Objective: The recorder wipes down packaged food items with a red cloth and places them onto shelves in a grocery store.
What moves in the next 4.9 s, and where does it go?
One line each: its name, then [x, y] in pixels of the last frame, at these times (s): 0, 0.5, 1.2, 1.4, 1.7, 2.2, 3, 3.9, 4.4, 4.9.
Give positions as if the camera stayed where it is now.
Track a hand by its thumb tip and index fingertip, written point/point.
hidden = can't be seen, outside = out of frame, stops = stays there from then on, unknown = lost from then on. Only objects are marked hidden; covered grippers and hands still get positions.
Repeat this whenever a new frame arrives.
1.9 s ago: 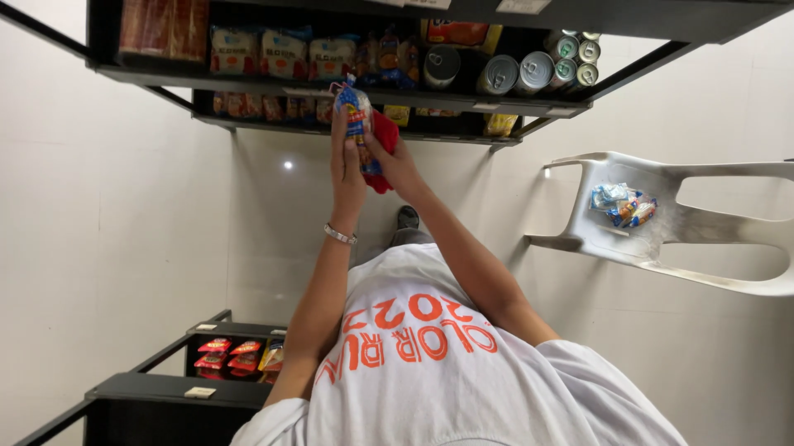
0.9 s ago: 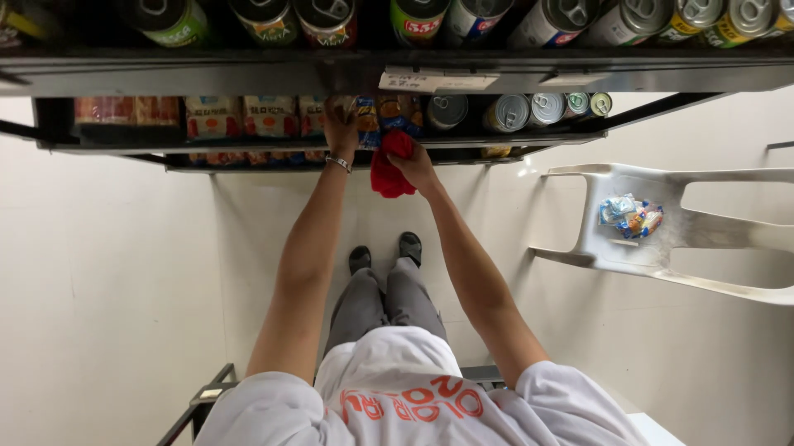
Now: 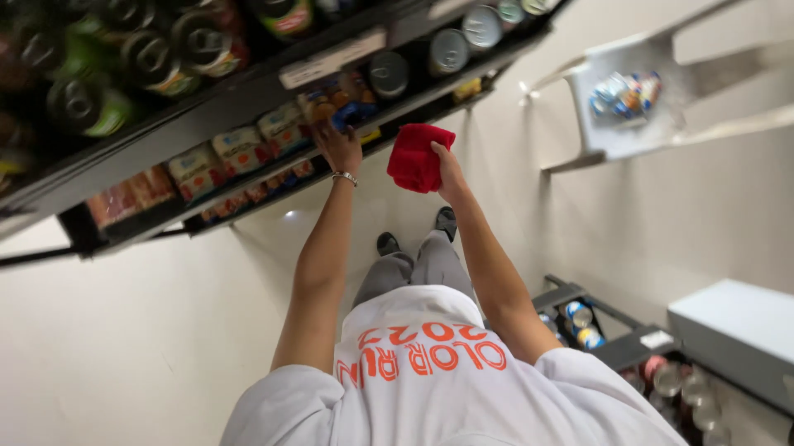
red cloth: [418, 157] [599, 193] [767, 153] [778, 127] [735, 125] [679, 135] [783, 119] outside outside outside
blue and orange biscuit pack: [318, 109] [319, 135] stops
blue and orange biscuit pack: [646, 94] [646, 94] [646, 94] [646, 94] [646, 94] [636, 113] [781, 100] outside outside outside
left hand: [350, 124]/[328, 114] [548, 168]/[566, 152] [743, 118]/[758, 89] [747, 93]/[765, 78] [717, 95]/[726, 78] [647, 124]/[640, 106] [793, 96]/[789, 102] outside outside outside
right hand: [429, 137]/[430, 140] [624, 187]/[612, 185] [792, 143]/[765, 151] outside/[775, 124] [749, 114]/[732, 123] [688, 127]/[674, 132] outside/[766, 114] outside outside outside

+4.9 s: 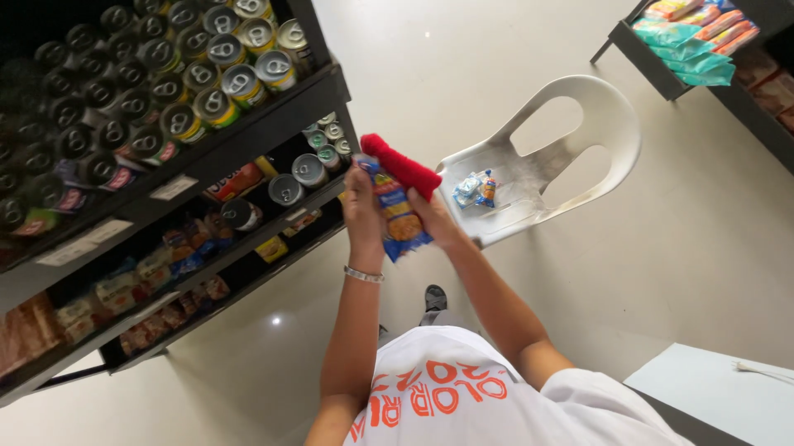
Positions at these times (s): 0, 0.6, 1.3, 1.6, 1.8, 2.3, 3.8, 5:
red cloth: [401, 166] [372, 208] [561, 144] [547, 194] [597, 153] [521, 167] [233, 382] [232, 283]
blue and orange biscuit pack: [396, 213] [328, 226] [520, 188] [566, 129] [565, 155] [496, 134] [219, 398] [201, 252]
left hand: [357, 172]/[376, 174] [348, 249]/[325, 197] [514, 180]/[523, 148] [539, 142]/[554, 107] [549, 155]/[572, 124] [488, 159]/[497, 112] [185, 430]/[166, 408] [191, 266]/[184, 262]
right hand: [409, 182]/[386, 170] [373, 243]/[362, 230] [555, 170]/[565, 124] [513, 216]/[551, 182] [563, 179]/[557, 178] [486, 198]/[504, 173] [242, 411]/[240, 414] [231, 283]/[226, 268]

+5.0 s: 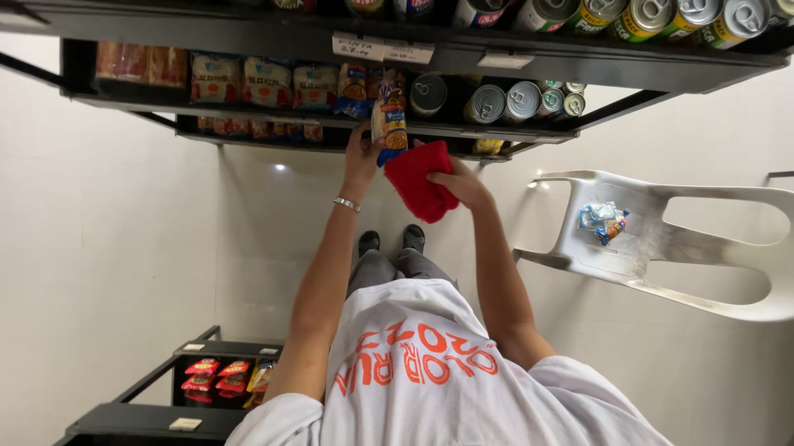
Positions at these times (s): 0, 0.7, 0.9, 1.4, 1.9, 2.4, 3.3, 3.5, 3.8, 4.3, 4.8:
red cloth: [422, 181] [401, 123] [400, 126] [411, 135] [527, 221] [611, 274] [615, 265] [613, 261] [630, 270] [707, 289] outside
blue and orange biscuit pack: [391, 119] [397, 86] [392, 87] [392, 78] [395, 85] stops
blue and orange biscuit pack: [612, 229] [612, 229] [612, 229] [612, 229] [612, 229] [612, 229] [614, 214] [613, 213] [638, 231] [716, 272] outside
left hand: [389, 133]/[375, 118] [379, 104]/[393, 88] [381, 110]/[401, 85] [394, 103]/[396, 92] [527, 199]/[528, 194] [622, 249]/[623, 239] [609, 228]/[607, 228] [599, 222]/[603, 226] [619, 235]/[635, 235] [716, 275]/[708, 261] outside
right hand: [424, 181]/[423, 161] [400, 120]/[403, 104] [399, 124]/[405, 97] [418, 132]/[417, 130] [535, 215]/[530, 218] [628, 279]/[615, 276] [624, 266]/[615, 267] [622, 260]/[615, 261] [639, 269]/[630, 270] [708, 290]/[685, 280] outside

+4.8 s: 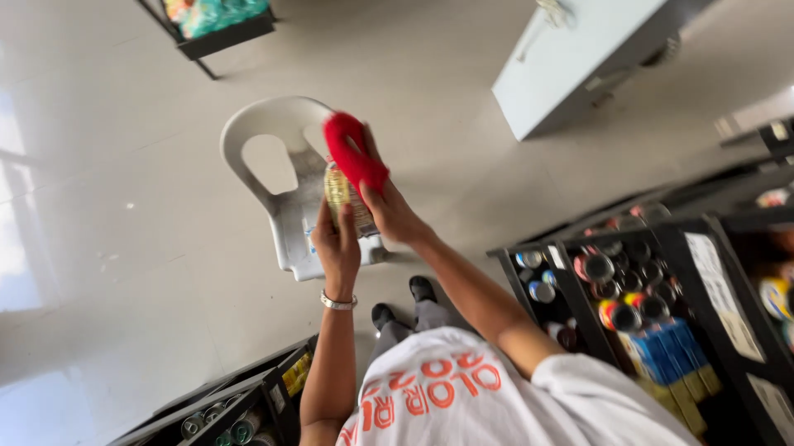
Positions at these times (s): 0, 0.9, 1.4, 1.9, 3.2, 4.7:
red cloth: [354, 154] [400, 170] [399, 194] [403, 198] [338, 374] outside
blue and orange biscuit pack: [344, 196] [382, 197] [367, 204] [369, 188] [299, 379] outside
left hand: [347, 207]/[332, 184] [364, 209]/[360, 179] [341, 207]/[346, 186] [387, 206]/[347, 175] [292, 409]/[272, 381] outside
right hand: [355, 173]/[348, 146] [380, 208]/[388, 200] [395, 221]/[388, 220] [399, 244]/[392, 212] [360, 401]/[335, 385] outside

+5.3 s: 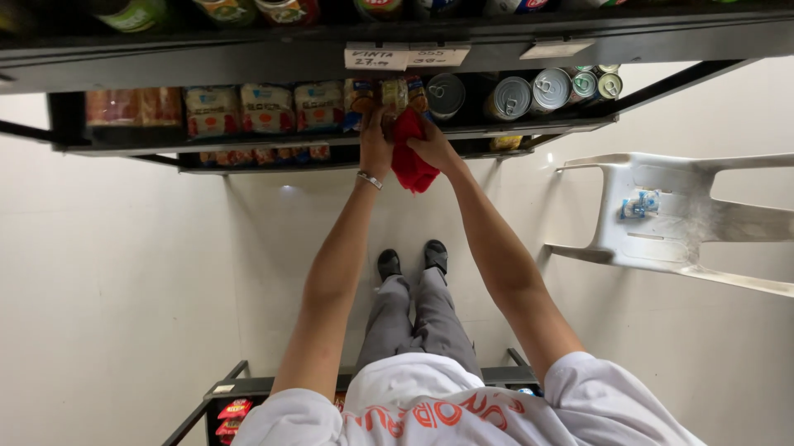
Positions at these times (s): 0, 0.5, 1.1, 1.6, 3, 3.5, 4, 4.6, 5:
red cloth: [413, 154] [419, 150] [479, 186] [717, 299] [683, 244] outside outside [617, 265] [555, 294]
blue and orange biscuit pack: [395, 98] [409, 97] [420, 92] stops
white and light blue packet: [638, 206] [638, 206] [638, 206] [638, 206] [644, 200] [781, 215] [737, 248] [656, 309] [567, 376]
left hand: [397, 127]/[390, 106] [395, 122]/[406, 89] [486, 152]/[464, 138] [755, 267]/[734, 248] [640, 204]/[634, 190] [775, 210]/[769, 202] outside [633, 302]/[616, 274] [547, 382]/[523, 347]
right hand: [409, 142]/[409, 111] [423, 145]/[433, 109] [498, 177]/[494, 180] [732, 306]/[720, 300] [690, 241]/[686, 246] outside outside [632, 307]/[611, 270] [577, 311]/[541, 291]

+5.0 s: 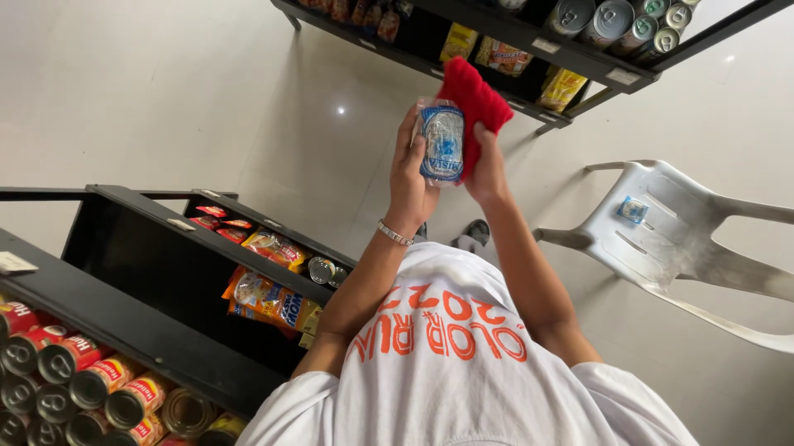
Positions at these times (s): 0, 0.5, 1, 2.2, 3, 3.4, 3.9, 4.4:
red cloth: [473, 109] [448, 117] [442, 103] [437, 97] [481, 121] [462, 80] [377, 37] [395, 62]
white and light blue packet: [440, 141] [427, 141] [428, 158] [439, 155] [462, 131] [439, 120] [330, 35] outside
left hand: [422, 137]/[418, 105] [444, 163]/[426, 112] [436, 179]/[429, 138] [420, 161]/[437, 119] [480, 150]/[456, 74] [407, 121]/[428, 88] [323, 50]/[318, 18] outside/[344, 0]
right hand: [482, 124]/[465, 113] [475, 132]/[441, 123] [463, 115]/[442, 105] [451, 92]/[441, 111] [477, 155]/[457, 148] [471, 81]/[462, 89] [352, 62]/[365, 64] [401, 58]/[402, 48]

